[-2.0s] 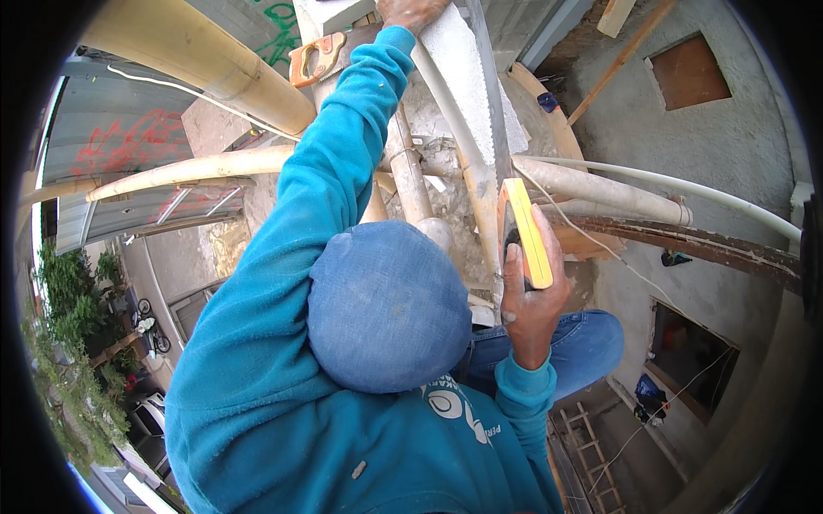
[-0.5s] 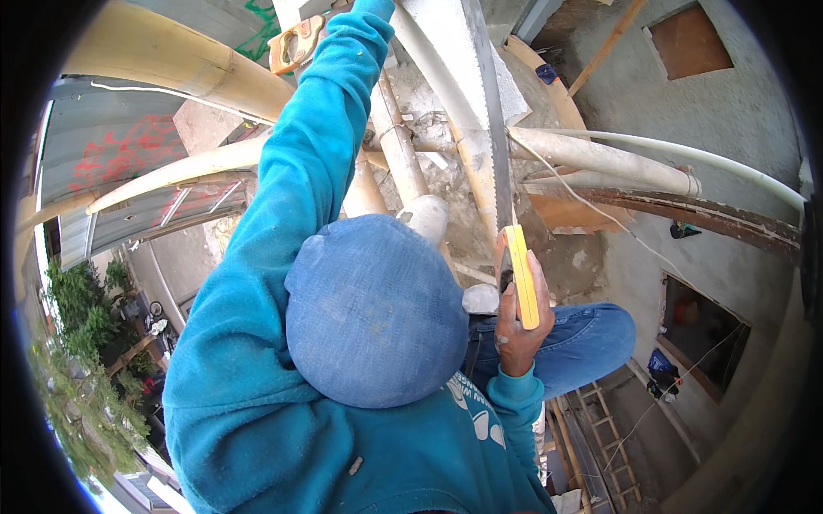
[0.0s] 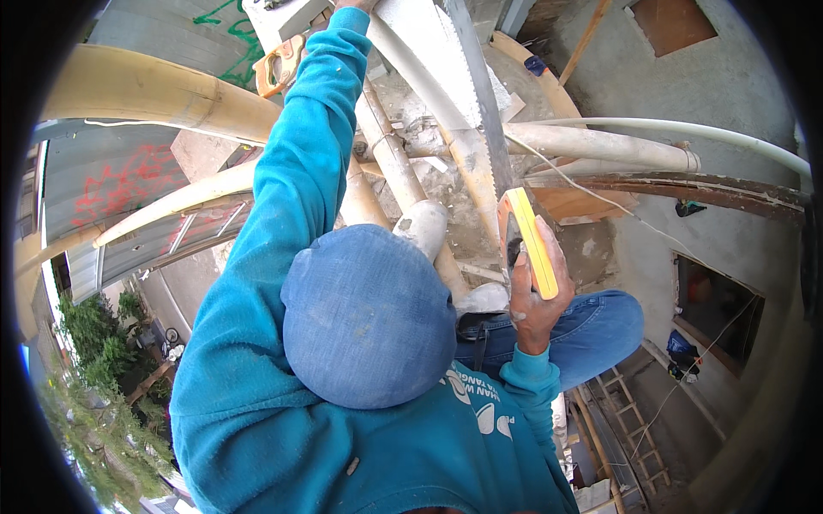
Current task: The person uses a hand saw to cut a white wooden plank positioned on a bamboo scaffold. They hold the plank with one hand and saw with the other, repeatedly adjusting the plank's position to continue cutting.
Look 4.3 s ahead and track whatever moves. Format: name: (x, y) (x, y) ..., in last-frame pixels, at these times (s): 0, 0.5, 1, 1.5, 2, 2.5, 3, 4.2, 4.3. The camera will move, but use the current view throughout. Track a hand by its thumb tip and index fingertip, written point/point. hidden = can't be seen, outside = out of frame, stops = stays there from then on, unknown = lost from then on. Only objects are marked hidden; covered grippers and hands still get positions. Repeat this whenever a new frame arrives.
hand saw with yellow-orange and black handle: (500, 167) (541, 154) (522, 154) (536, 154) (642, 228) (663, 300) (621, 270) (578, 240) (577, 228)
white plank: (435, 54) (416, 58) (414, 52) (412, 46) (456, 60) (444, 133) (366, 175) (393, 170) (392, 172)
left hand: outside outside (380, 32)/outside (355, 19)/outside (390, 52)/(452, 10) (415, 155)/(428, 95) (371, 203)/(346, 166) (412, 196)/(372, 163) (412, 198)/(369, 162)
right hand: (526, 262)/(545, 223) (543, 242)/(558, 216) (527, 233)/(537, 212) (542, 229)/(549, 211) (649, 302)/(651, 283) (689, 373)/(681, 349) (685, 370)/(673, 344) (655, 345)/(641, 317) (658, 334)/(643, 303)

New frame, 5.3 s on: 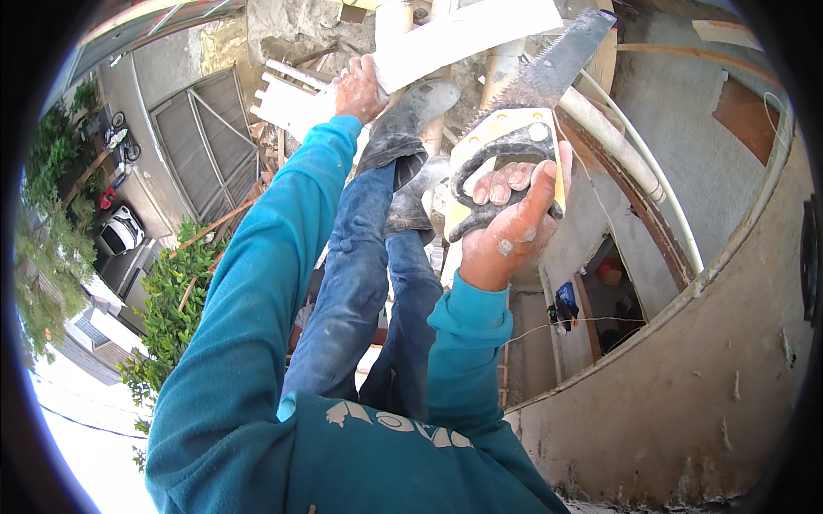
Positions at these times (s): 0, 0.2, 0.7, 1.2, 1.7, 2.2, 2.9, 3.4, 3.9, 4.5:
hand saw with yellow-orange and black handle: (527, 105) (522, 89) (512, 85) (515, 85) (510, 87) (502, 89) (552, 182) (537, 214) stops
white plank: (418, 55) (420, 53) (419, 60) (419, 62) (425, 63) (424, 62) (437, 43) (475, 46) (485, 61) (481, 97)
left hand: (384, 92)/(368, 63) (384, 94)/(368, 65) (387, 97)/(368, 71) (386, 98)/(368, 72) (386, 101)/(367, 75) (385, 101)/(367, 75) (408, 87)/(385, 55) (476, 80)/(438, 41) (493, 97)/(451, 56) (478, 139)/(446, 114)
right hand: (555, 165)/(561, 142) (549, 141)/(556, 122) (542, 137)/(547, 120) (548, 134)/(551, 124) (535, 137)/(542, 122) (539, 128)/(549, 117) (572, 237)/(578, 214) (553, 269)/(561, 243) (559, 274)/(567, 244) (558, 272)/(569, 244)

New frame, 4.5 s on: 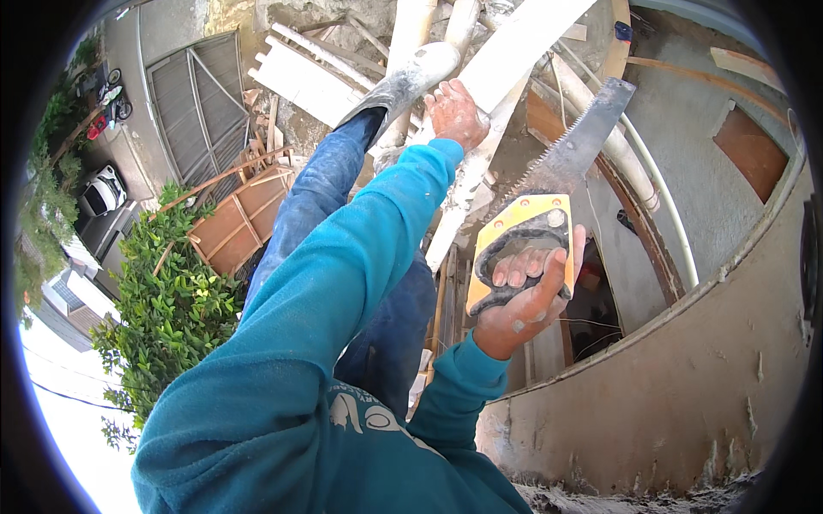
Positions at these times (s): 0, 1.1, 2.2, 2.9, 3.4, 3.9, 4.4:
hand saw with yellow-orange and black handle: (545, 188) (560, 149) (570, 57) (538, 72) (577, 58) (589, 49) (569, 78)
left hand: (483, 119)/(454, 89) (468, 134)/(443, 101) (462, 150)/(429, 109) (455, 153)/(425, 111) (464, 160)/(430, 119) (459, 157)/(428, 115) (451, 152)/(418, 111)
right hand: (565, 252)/(574, 227) (573, 208)/(586, 187) (577, 90)/(590, 95) (525, 126)/(555, 140) (600, 94)/(590, 105) (584, 74)/(586, 74) (550, 125)/(571, 130)

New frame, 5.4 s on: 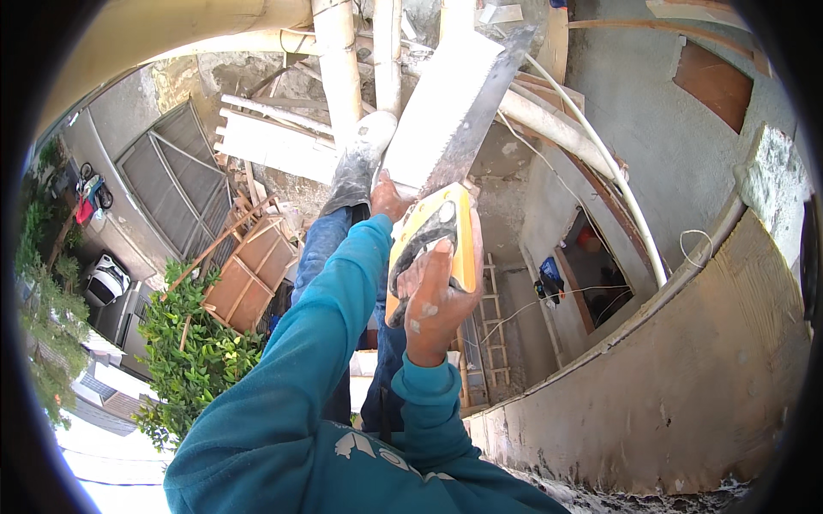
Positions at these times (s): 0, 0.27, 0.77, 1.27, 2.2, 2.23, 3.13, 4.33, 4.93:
hand saw with yellow-orange and black handle: (453, 173) (482, 110) (480, 134) (454, 178) (458, 204) (464, 179) (459, 156) (446, 191) (444, 131)
white plank: (437, 116) (439, 114) (441, 115) (439, 111) (437, 114) (439, 115) (439, 110) (436, 111) (432, 98)
left hand: (415, 200)/(379, 172) (417, 200)/(384, 170) (423, 202)/(386, 172) (422, 200)/(386, 173) (425, 198)/(389, 173) (426, 202)/(388, 176) (424, 201)/(388, 178) (421, 203)/(385, 180) (392, 169)/(389, 165)
right hand: (448, 228)/(470, 200) (466, 157)/(476, 142) (472, 178)/(486, 157) (459, 228)/(475, 198) (472, 211)/(489, 185) (472, 222)/(487, 196) (457, 218)/(475, 187) (447, 247)/(474, 218) (428, 162)/(443, 147)

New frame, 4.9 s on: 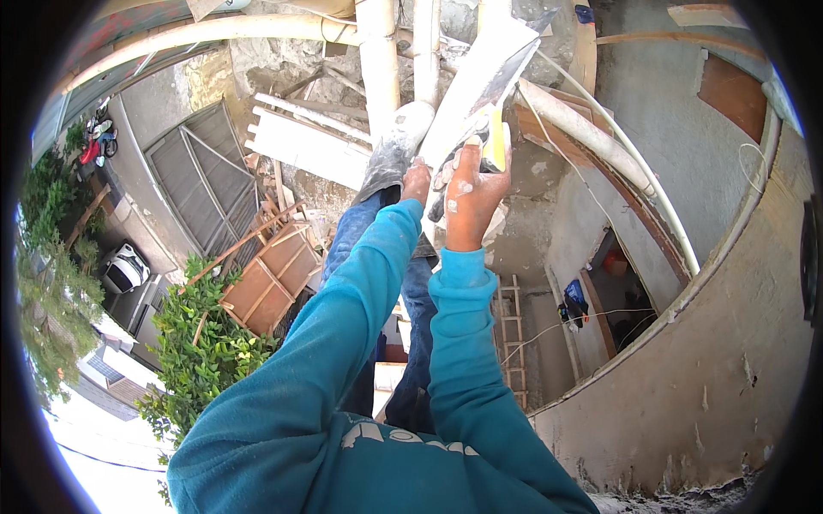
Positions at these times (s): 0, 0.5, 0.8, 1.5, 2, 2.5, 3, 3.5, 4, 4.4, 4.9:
hand saw with yellow-orange and black handle: (489, 109) (497, 106) (494, 99) (494, 98) (490, 105) (488, 115) (495, 102) (541, 148) (509, 103) (506, 83) (516, 72)
left hand: (427, 167)/(424, 164) (438, 184)/(420, 168) (390, 146)/(379, 125) unknown
right hand: (474, 138)/(488, 127) (481, 147)/(495, 137) (452, 149)/(471, 133) (467, 142)/(484, 130) (480, 147)/(490, 135) (473, 159)/(491, 149) (477, 147)/(501, 135) (509, 247)/(541, 211) (485, 162)/(517, 143) (473, 132)/(505, 121) (491, 106)/(511, 105)

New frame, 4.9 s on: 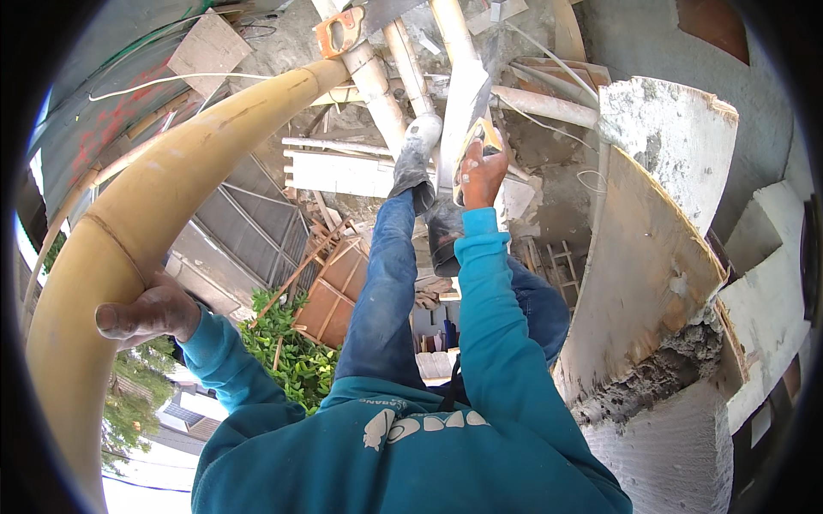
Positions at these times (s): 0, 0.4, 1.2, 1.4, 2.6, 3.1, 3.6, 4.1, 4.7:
hand saw with yellow-orange and black handle: (480, 116) (464, 166) (485, 101) (471, 167) (480, 113) (474, 127) (474, 132) (481, 226) (478, 150)
left hand: (96, 310)/(72, 279) (106, 314)/(73, 288) (103, 294)/(77, 277) (93, 334)/(80, 277) (99, 309)/(68, 291) (97, 308)/(72, 294) (94, 324)/(64, 281) (89, 335)/(64, 282) (88, 331)/(65, 278)
right hand: (468, 150)/(484, 138) (451, 213)/(472, 188) (480, 132)/(476, 137) (468, 215)/(484, 193) (477, 151)/(476, 142) (470, 158)/(467, 161) (469, 167)/(474, 155) (479, 296)/(489, 271) (465, 199)/(482, 179)

